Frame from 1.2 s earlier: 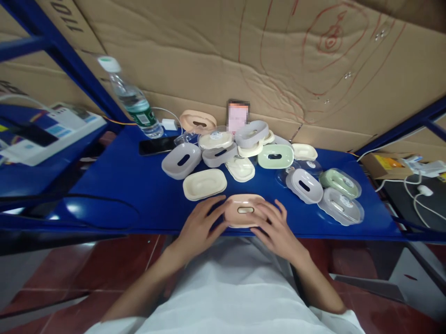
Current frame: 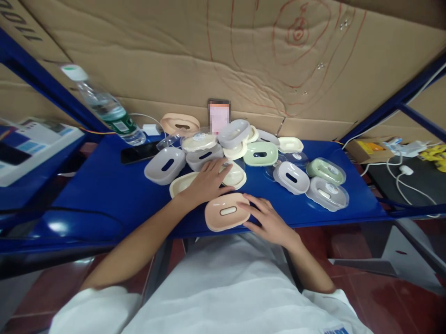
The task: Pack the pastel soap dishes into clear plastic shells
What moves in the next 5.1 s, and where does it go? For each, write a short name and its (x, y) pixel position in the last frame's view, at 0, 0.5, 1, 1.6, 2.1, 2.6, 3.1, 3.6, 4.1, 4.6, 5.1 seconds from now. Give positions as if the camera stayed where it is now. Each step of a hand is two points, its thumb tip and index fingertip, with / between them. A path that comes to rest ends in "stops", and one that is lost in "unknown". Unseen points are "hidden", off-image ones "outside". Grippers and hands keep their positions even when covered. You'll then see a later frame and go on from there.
pink slotted soap dish: (227, 212) (229, 210) (234, 209) (237, 207) (240, 200) (232, 201) (229, 213) (261, 218) (333, 204) (335, 183) (333, 183)
cream soap dish base: (233, 175) (233, 179) (245, 180) (250, 180) (250, 180) (250, 180) (250, 180) (250, 180) (250, 180) (250, 180) (246, 184)
clear plastic shell: (227, 173) (227, 178) (232, 183) (230, 197) (237, 200) (232, 199) (229, 210) (263, 215) (335, 202) (336, 181) (335, 181)
lavender slotted soap dish: (292, 177) (292, 177) (292, 177) (292, 177) (292, 177) (292, 177) (292, 177) (292, 177) (292, 177) (292, 177) (271, 190)
lavender soap dish in clear shell: (328, 194) (328, 194) (328, 194) (328, 194) (328, 194) (328, 194) (328, 194) (328, 194) (331, 179) (329, 163) (329, 163)
left hand: (233, 187)/(235, 167) (230, 184)/(234, 173) (224, 204)/(235, 191) (227, 215)/(239, 205) (232, 220)/(246, 210) (228, 217)/(232, 196) (221, 228)/(225, 208) (227, 229)/(221, 192) (226, 226)/(232, 205) (226, 225)/(232, 209) (240, 196)/(247, 194)
right hand: (245, 224)/(238, 205) (246, 224)/(240, 208) (245, 225)/(252, 191) (247, 222)/(259, 185) (253, 214)/(259, 183) (247, 217)/(247, 190) (264, 193)/(253, 187) (269, 243)/(265, 214) (335, 218)/(342, 202) (306, 186)/(318, 170) (270, 202)/(266, 192)

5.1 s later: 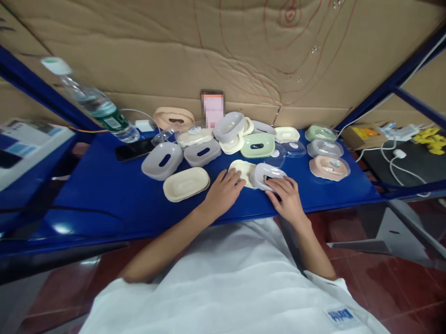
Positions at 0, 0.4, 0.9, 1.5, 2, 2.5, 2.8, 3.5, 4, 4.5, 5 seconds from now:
cream soap dish base: (244, 173) (250, 185) (232, 198) hidden hidden hidden hidden hidden hidden hidden hidden
lavender slotted soap dish: (269, 177) (270, 173) (268, 178) (235, 194) (235, 193) (237, 197) (235, 199) (251, 187) (269, 179) (251, 176) (318, 187)
clear plastic shell: (275, 156) (275, 156) (275, 156) (275, 156) (272, 174) (271, 176) (235, 197) (252, 184) (271, 177) (251, 173) (320, 185)
left hand: (239, 186)/(246, 184) (234, 179)/(237, 180) (229, 203)/(230, 188) (225, 212)/(230, 197) (225, 210)/(231, 197) (226, 213)/(223, 188) (226, 215)/(221, 185) (219, 207)/(220, 187) (192, 195)/(188, 186) stops
right hand: (269, 189)/(264, 181) (270, 188)/(266, 178) (264, 189)/(260, 179) (242, 210)/(230, 202) (267, 187)/(261, 180) (274, 187)/(272, 177) (244, 212)/(234, 203) (260, 201)/(251, 189) (296, 194)/(296, 176) (256, 196)/(252, 166) (322, 201)/(324, 183)

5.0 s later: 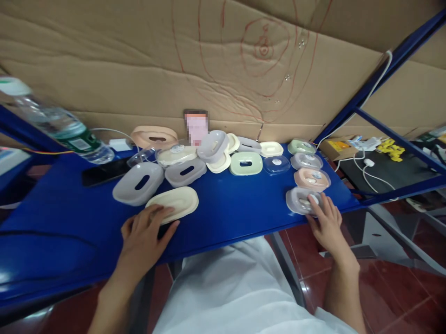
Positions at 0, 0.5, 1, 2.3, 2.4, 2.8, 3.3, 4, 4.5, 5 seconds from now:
cream soap dish base: (172, 204) (173, 204) (183, 208) hidden hidden hidden hidden hidden hidden hidden
lavender slotted soap dish: (305, 201) (315, 201) stops
clear plastic shell: (306, 199) (317, 199) stops
green slotted soap dish: (246, 164) (246, 164) (242, 204) (209, 215) (208, 213) (207, 213) (207, 218) (211, 216) (214, 219) (215, 220)
clear plastic shell: (277, 164) (277, 164) (277, 164) (277, 164) (276, 166) (253, 190) (251, 209) (239, 191) stops
left hand: (174, 221)/(172, 210) (174, 220)/(172, 210) (177, 225)/(184, 219) (206, 234)/(209, 215) (206, 234)/(208, 212) (203, 233)/(204, 210) (200, 233)/(201, 210) (204, 234)/(199, 207) (206, 237)/(202, 209) (206, 236)/(203, 209)
right hand: (310, 215)/(310, 197) (258, 195)/(255, 177) (252, 217)/(242, 211) (250, 195)/(245, 182) (266, 180)/(269, 166) (253, 204)/(249, 188) (253, 207)/(248, 192) (244, 203)/(236, 192) (244, 204)/(242, 184) (244, 203)/(241, 187)

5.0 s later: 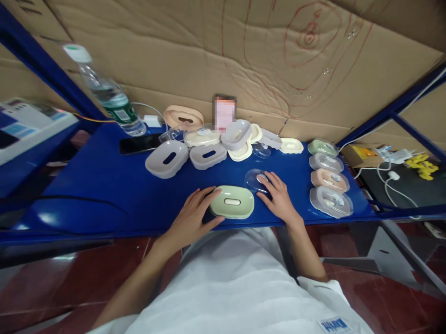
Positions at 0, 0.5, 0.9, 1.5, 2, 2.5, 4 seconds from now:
green slotted soap dish: (232, 202) (232, 201) (230, 201) (231, 199) (230, 198) (229, 199) (102, 184)
clear plastic shell: (259, 181) (256, 179) (230, 198) (232, 197) (231, 197) (231, 197) (98, 181)
left hand: (221, 216)/(221, 191) (221, 215)/(221, 189) (223, 216)/(217, 186) (222, 214)/(219, 188) (221, 214)/(221, 190) (220, 213)/(221, 190) (186, 179)/(184, 161)
right hand: (259, 193)/(258, 177) (259, 193)/(257, 176) (230, 218)/(224, 201) (232, 219)/(225, 203) (234, 217)/(224, 204) (233, 217)/(224, 203) (233, 215)/(227, 200)

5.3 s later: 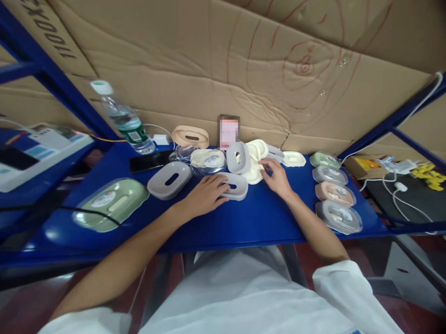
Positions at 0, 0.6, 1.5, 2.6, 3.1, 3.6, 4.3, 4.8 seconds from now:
lavender slotted soap dish: (230, 186) (237, 188) (237, 203) (243, 188) (235, 192) (235, 193) (229, 188) (50, 186)
cream soap dish base: (252, 173) (242, 201) (240, 216) hidden hidden hidden hidden hidden
clear plastic shell: (266, 165) (266, 165) (266, 165) hidden (235, 187) (235, 190) (230, 185) (45, 183)
left hand: (227, 198)/(229, 192) (236, 199)/(237, 195) (234, 210)/(234, 205) (234, 206)/(236, 191) (228, 206)/(232, 173) (230, 205)/(233, 174) (222, 205)/(228, 174) (70, 197)/(14, 180)
right hand: (261, 170)/(256, 163) (256, 177)/(247, 172) (246, 185)/(239, 179) (283, 160)/(285, 160) (251, 199)/(247, 189) (238, 203)/(230, 191) (240, 209)/(231, 186) (239, 204)/(232, 180)

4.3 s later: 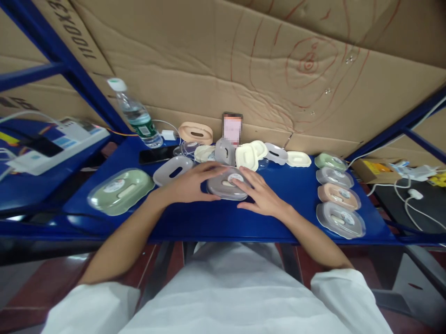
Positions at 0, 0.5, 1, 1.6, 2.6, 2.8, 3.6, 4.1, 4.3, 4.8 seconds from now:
lavender slotted soap dish: (227, 184) (71, 171) (109, 183) stops
clear plastic shell: (229, 181) (66, 168) (106, 179) stops
lavender slotted soap dish: (174, 172) (174, 172) (174, 172) (181, 172) (229, 199) (228, 195) (216, 195) (214, 197) (214, 197) (216, 202)
cream soap dish base: (247, 158) (247, 158) (247, 158) (258, 168) (238, 210) (234, 206) hidden hidden hidden hidden
clear plastic shell: hidden (207, 160) (207, 160) (207, 160) (207, 160) (207, 160) (207, 160) (204, 160) (207, 161) (215, 198)
left hand: (220, 199)/(228, 170) (86, 182)/(43, 164) (95, 192)/(92, 177) (204, 189)/(200, 177) (232, 217)/(238, 208) (223, 211)/(232, 204) (212, 210)/(208, 205) (213, 209)/(212, 200) (212, 210)/(211, 199) (216, 217)/(205, 186)
right hand: (237, 205)/(230, 182) (237, 200)/(231, 176) (236, 196)/(231, 175) (261, 184)/(254, 176) (247, 214)/(237, 195) (246, 205)/(238, 197) (238, 177)/(235, 162) (215, 174)/(198, 155) (213, 172)/(200, 151) (216, 215)/(211, 182)

